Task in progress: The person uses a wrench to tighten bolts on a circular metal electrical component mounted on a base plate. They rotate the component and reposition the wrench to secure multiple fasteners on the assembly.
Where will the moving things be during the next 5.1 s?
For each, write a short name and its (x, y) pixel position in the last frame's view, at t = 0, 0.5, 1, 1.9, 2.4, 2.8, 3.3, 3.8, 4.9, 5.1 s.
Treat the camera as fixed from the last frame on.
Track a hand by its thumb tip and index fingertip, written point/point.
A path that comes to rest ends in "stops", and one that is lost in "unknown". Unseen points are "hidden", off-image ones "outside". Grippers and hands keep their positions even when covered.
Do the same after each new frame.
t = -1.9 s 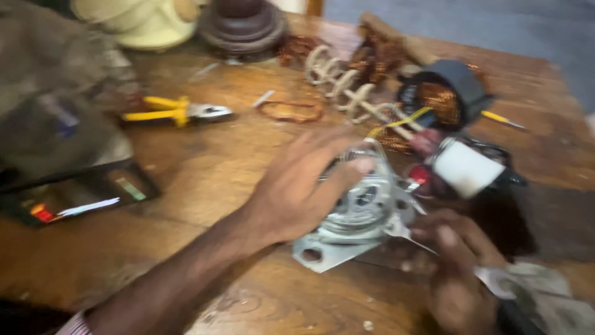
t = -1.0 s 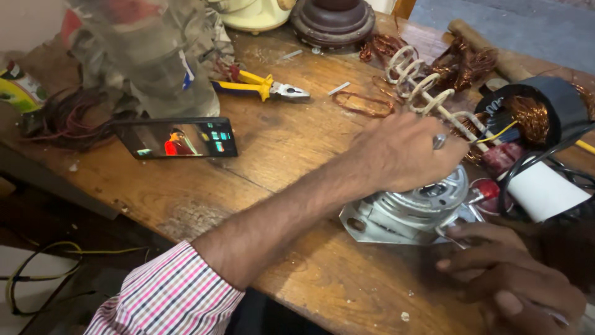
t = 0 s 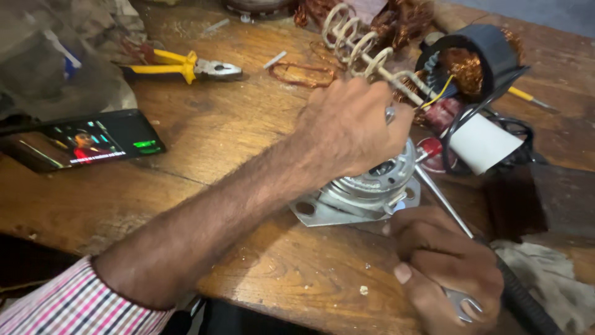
silver electric motor on base plate: (364, 177) (365, 186) (357, 177) (350, 177) (351, 176) (360, 177) (360, 178) (357, 180) (355, 182) (353, 183)
open-ended steel wrench: (432, 261) (498, 230) (482, 248) (429, 256) (421, 253) (413, 261) (396, 279) (396, 284) (443, 260) (445, 256)
left hand: (392, 116)/(380, 119) (388, 122)/(350, 143) (411, 137)/(370, 104) (394, 116)/(376, 122) (380, 119)/(370, 127) (396, 144)/(371, 159) (399, 144)/(380, 153) (391, 137)/(372, 144) (382, 158)/(407, 134) (402, 155)/(393, 143)
right hand: (399, 267)/(412, 266) (534, 266)/(505, 249) (486, 266)/(442, 250) (424, 277)/(396, 273) (406, 269)/(395, 273) (388, 255)/(391, 265) (373, 270)/(384, 273) (366, 277)/(374, 277) (421, 238)/(412, 243) (416, 240)/(412, 238)

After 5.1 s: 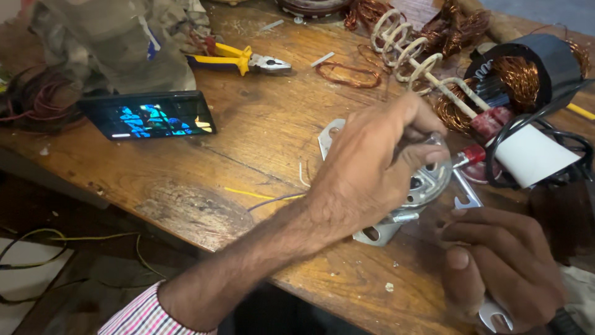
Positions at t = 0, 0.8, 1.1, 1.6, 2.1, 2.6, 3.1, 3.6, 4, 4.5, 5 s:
silver electric motor on base plate: (392, 177) (395, 176) (392, 174) (389, 158) (386, 157) (386, 157) (385, 155) (375, 132) (376, 123) stops
open-ended steel wrench: (481, 261) (472, 262) (519, 257) (508, 213) (534, 203) (502, 153) (473, 190) (455, 190) (450, 180) (515, 200) (449, 208)
left hand: (445, 153)/(437, 141) (432, 158)/(426, 129) (430, 148)/(421, 135) (418, 140)/(393, 127) (412, 132)/(384, 126) (412, 128)/(385, 126) (411, 122)/(396, 127) (394, 84)/(384, 96) (392, 71)/(402, 68) (390, 72)/(399, 70) (401, 74)/(379, 77)
right hand: (451, 241)/(446, 239) (444, 243)/(444, 251) (476, 228)/(478, 230) (500, 200)/(547, 197) (513, 196)/(507, 187) (523, 177)/(536, 173) (465, 204)/(480, 192) (441, 212)/(459, 199) (447, 203)/(455, 194) (460, 199)/(467, 180) (443, 222)/(455, 184)

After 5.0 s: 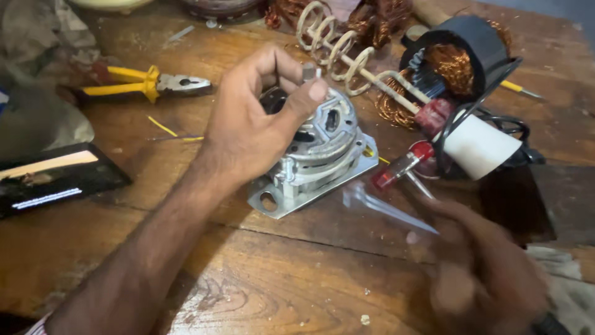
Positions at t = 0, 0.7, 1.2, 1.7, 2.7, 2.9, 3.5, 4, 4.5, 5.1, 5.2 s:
open-ended steel wrench: (409, 219) (412, 205) (411, 210) (435, 201) hidden hidden (376, 226) (429, 232) (394, 222) (389, 228) (399, 219)
left hand: (330, 87)/(308, 90) (331, 100)/(307, 91) (331, 101)/(308, 92) (327, 90)/(310, 93) (331, 88)/(316, 95) (333, 87)/(314, 99) (332, 89)/(316, 96) (331, 89)/(320, 90) (323, 81)/(337, 66) (336, 102)/(310, 87) (333, 105)/(311, 88)
right hand: (406, 234)/(410, 191) (425, 205)/(426, 186) (429, 212)/(434, 193) (450, 211)/(459, 201) (413, 253)/(416, 241) (395, 251)/(403, 249) (393, 256)/(397, 239) (398, 231)/(394, 204) (383, 234)/(392, 209) (384, 238)/(387, 217) (388, 234)/(391, 213)

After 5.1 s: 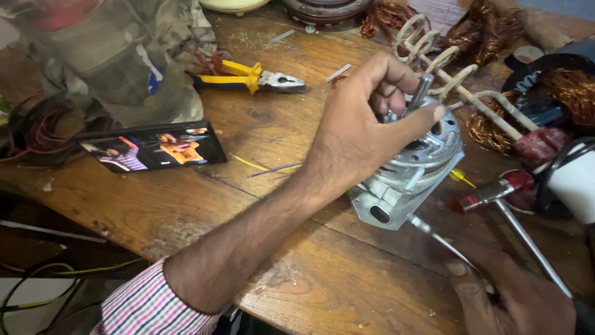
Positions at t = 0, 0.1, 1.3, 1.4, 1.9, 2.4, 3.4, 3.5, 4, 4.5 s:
open-ended steel wrench: (460, 256) (476, 249) outside (446, 239) (501, 251) outside (492, 227) (503, 228) (563, 234) outside
left hand: (439, 115)/(412, 97) (433, 118)/(413, 98) (430, 115)/(410, 102) (429, 114)/(409, 101) (430, 113)/(411, 101) (428, 114)/(410, 102) (440, 115)/(422, 111) (451, 116)/(431, 100) (436, 95)/(404, 111) (434, 94)/(396, 108)
right hand: (452, 265)/(459, 244) (460, 261)/(466, 240) (450, 262)/(454, 241) (454, 265)/(459, 242) (459, 263)/(463, 229) (466, 257)/(470, 230) (491, 252)/(484, 237) (499, 252)/(495, 247) (496, 268)/(507, 242) (523, 271)/(530, 243)

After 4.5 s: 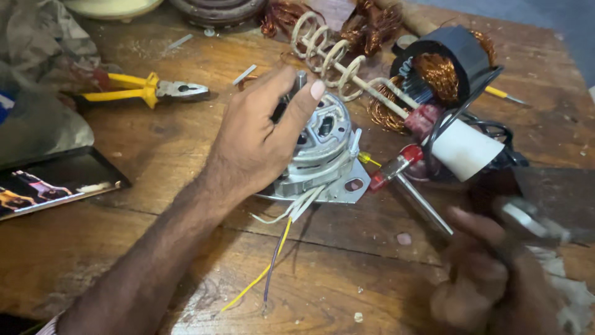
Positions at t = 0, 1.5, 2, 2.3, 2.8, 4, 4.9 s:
silver electric motor on base plate: (312, 145) (305, 152) (305, 153) (307, 150) (317, 167) (317, 154) (312, 150)
open-ended steel wrench: (530, 223) (395, 202) (400, 217) (416, 201) (407, 218) (407, 215) (399, 219)
left hand: (317, 88)/(291, 105) (323, 109)/(295, 92) (321, 109)/(301, 105) (330, 112)/(317, 111) (344, 129)/(340, 111) (333, 103)/(322, 112) (313, 94)/(308, 102)
right hand: (428, 232)/(431, 206) (387, 213)/(389, 197) (407, 219)/(427, 199) (441, 203)/(458, 185) (397, 204)/(420, 169) (400, 220)/(425, 209) (373, 221)/(387, 200)

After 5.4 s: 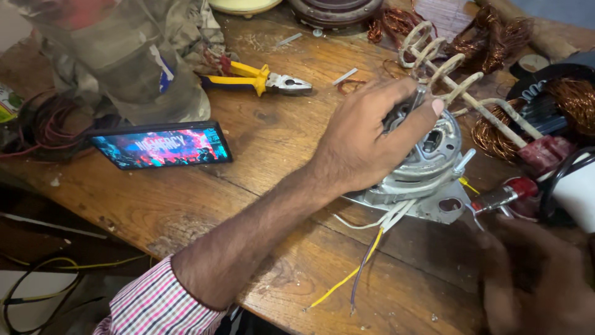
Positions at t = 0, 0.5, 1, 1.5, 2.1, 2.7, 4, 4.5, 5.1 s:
open-ended steel wrench: (511, 249) (515, 249) (514, 253) (533, 256) (522, 261) (519, 259) (517, 254) (506, 255) (545, 246)
left hand: (437, 109)/(415, 122) (436, 109)/(417, 126) (439, 108)/(430, 112) (421, 105)/(438, 94) (434, 124)/(413, 109) (432, 122)/(409, 110) (428, 113)/(412, 116) (428, 129)/(411, 121) (436, 143)/(454, 128)
right hand: (483, 240)/(513, 222) (490, 235)/(520, 223) (487, 242)/(505, 239) (516, 249)/(533, 247) (502, 255)/(525, 252) (500, 255)/(520, 258) (493, 247)/(515, 235) (486, 250)/(502, 235) (520, 244)/(548, 230)

